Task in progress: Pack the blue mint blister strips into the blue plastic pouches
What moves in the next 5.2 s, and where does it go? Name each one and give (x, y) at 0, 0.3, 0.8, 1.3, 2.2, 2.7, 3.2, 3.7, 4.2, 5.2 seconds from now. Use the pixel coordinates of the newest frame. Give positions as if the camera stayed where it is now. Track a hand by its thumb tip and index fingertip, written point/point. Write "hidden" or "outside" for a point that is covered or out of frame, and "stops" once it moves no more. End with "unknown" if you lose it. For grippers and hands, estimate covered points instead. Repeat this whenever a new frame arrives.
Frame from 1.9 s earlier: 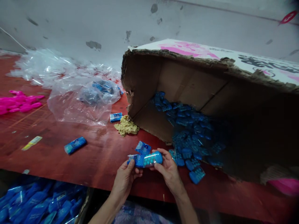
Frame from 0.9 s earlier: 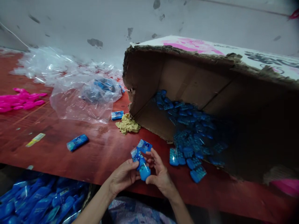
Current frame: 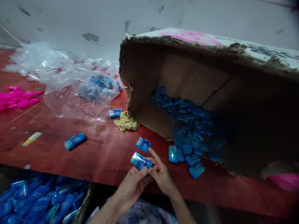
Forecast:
blue mint blister strip: (142, 162) (140, 161) (73, 151) stops
blue printed plastic pouch: (141, 162) (139, 160) (73, 151) stops
blue printed plastic pouch: (143, 144) (143, 144) (142, 144) (141, 146) (141, 154) (144, 156) (138, 156) (136, 155) (138, 158) (143, 161)
blue mint blister strip: (173, 154) (173, 154) (173, 154) (173, 154) (173, 154) (173, 154) (165, 151) (154, 156) (149, 155) (150, 153)
left hand: (147, 165)/(152, 163) (143, 160)/(148, 159) (116, 159)/(120, 157) (139, 152)/(135, 150) (143, 153)/(142, 154) (144, 153)/(144, 157) (136, 153)/(136, 157) (133, 152)/(134, 157) (136, 155)/(135, 157) (139, 157)/(140, 162)
right hand: (148, 169)/(148, 149) (149, 167)/(148, 151) (148, 145)/(146, 146) (148, 146)/(147, 149) (145, 153)/(145, 159) (148, 153)/(148, 160) (165, 156)/(164, 151) (153, 156)/(153, 147) (144, 158)/(143, 150) (144, 162)/(144, 147)

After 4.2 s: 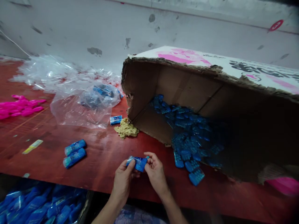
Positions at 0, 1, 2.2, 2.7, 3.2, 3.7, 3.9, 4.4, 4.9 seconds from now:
blue printed plastic pouch: (138, 164) (143, 167) (136, 162) (136, 164) (134, 163) (137, 163) (137, 159) (139, 164) (142, 166)
blue mint blister strip: (149, 160) (149, 158) (151, 168) (151, 169) (149, 169) (149, 169) (147, 165) (142, 167) (143, 167)
left hand: (136, 161)/(136, 163) (139, 163)/(140, 168) (132, 160)/(132, 165) (132, 162)/(132, 165) (130, 162)/(130, 165) (132, 160)/(132, 163) (136, 159)/(134, 160) (139, 162)/(142, 160) (143, 165)/(151, 167)
right hand: (144, 164)/(143, 156) (144, 168)/(144, 153) (155, 165)/(152, 164) (154, 167)/(150, 165) (151, 168)/(150, 164) (150, 167)/(149, 164) (149, 168)/(149, 161) (145, 172)/(146, 162) (144, 176)/(144, 158)

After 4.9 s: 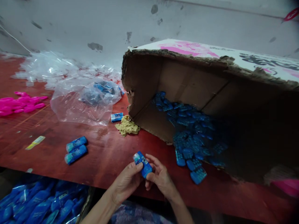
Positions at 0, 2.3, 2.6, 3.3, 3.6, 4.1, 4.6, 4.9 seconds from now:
blue printed plastic pouch: (143, 164) (92, 143) stops
blue mint blister strip: (143, 166) (92, 143) stops
small stack of blue pouches: (117, 116) (110, 117) (106, 125) (127, 155) (132, 159) (134, 156) (141, 156) (141, 156)
left hand: (144, 163)/(151, 166) (106, 147)/(103, 145) (106, 130)/(103, 126) unknown
right hand: (145, 174)/(145, 156) (117, 119)/(114, 120) (114, 124)/(111, 127) (130, 147)/(126, 149) (135, 152)/(132, 155) (138, 154)/(134, 156) (145, 150)/(140, 151) (146, 148)/(143, 148)

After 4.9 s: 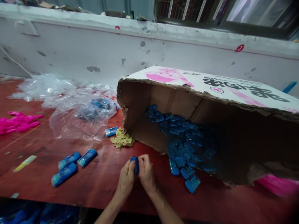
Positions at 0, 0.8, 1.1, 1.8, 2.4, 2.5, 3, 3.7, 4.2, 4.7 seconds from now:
small stack of blue pouches: (135, 165) (135, 156) (136, 153) (139, 156) (137, 155) stops
blue printed plastic pouch: hidden hidden hidden hidden hidden hidden hidden (137, 163) (134, 171) (138, 170)
left hand: (134, 161)/(137, 165) (133, 155)/(133, 154) (135, 153)/(134, 146) (134, 152)/(135, 146) (127, 146)/(129, 141) (123, 152)/(125, 144) (118, 147)/(120, 139) (132, 172)/(128, 166) (134, 170)/(134, 174) (140, 168)/(139, 173)
right hand: (141, 158)/(137, 159) (141, 153)/(139, 153) (141, 150)/(139, 150) (142, 164)/(140, 160) (142, 165)/(140, 167) (139, 163)/(138, 162) (124, 141)/(123, 141) (142, 163)/(139, 164) (137, 169)/(135, 172) (143, 166)/(142, 174)

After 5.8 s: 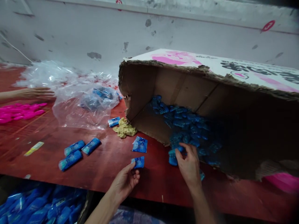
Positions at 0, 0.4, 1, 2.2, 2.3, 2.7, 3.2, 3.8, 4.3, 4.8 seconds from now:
blue printed plastic pouch: (138, 162) (137, 162) (136, 164) (134, 159) (135, 160) (141, 164) (141, 168) (140, 167) (91, 158) (91, 158)
blue mint blister strip: (177, 151) (158, 162) (153, 165) (143, 168) (142, 167) (142, 166) (142, 170) (140, 168) (91, 158) (91, 158)
left hand: (136, 163)/(136, 165) (135, 162)/(136, 166) (134, 162)/(136, 167) (136, 160)/(135, 162) (137, 160)/(137, 162) (142, 164)/(143, 166) (140, 166)/(145, 163) (140, 165)/(144, 166) (102, 159)/(109, 156) (136, 154)/(135, 152)
right hand: (178, 149)/(179, 144) (164, 164)/(165, 157) (159, 168)/(159, 161) (147, 177)/(147, 170) (149, 175)/(147, 170) (149, 172)/(149, 164) (143, 181)/(147, 158) (145, 175)/(145, 160) (144, 147)/(142, 142) (144, 149)/(140, 149)

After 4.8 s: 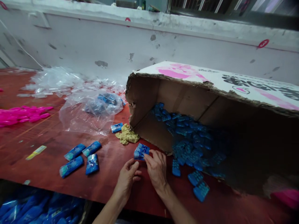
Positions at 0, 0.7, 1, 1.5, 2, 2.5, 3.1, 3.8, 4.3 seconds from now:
blue printed plastic pouch: (142, 155) (141, 168) (145, 170) (142, 174) (141, 172) (140, 172) (142, 175) (146, 179) (143, 174)
blue mint blister strip: (176, 167) (176, 167) (176, 167) (166, 168) (157, 176) (154, 179) (147, 179) (148, 182) (145, 175)
left hand: (139, 162)/(137, 161) (143, 167)/(142, 166) (147, 168)/(146, 171) (139, 170)/(139, 176) (137, 169)/(139, 175) (137, 168)/(139, 173) (142, 173)/(142, 174) (146, 180)/(150, 176) (145, 174)/(145, 171)
right hand: (146, 158)/(142, 157) (145, 165)/(142, 169) (149, 166)/(148, 174) (167, 173)/(166, 166) (158, 182)/(158, 171) (156, 184)/(154, 172) (148, 185)/(148, 171) (151, 198)/(149, 165) (149, 183)/(151, 168)

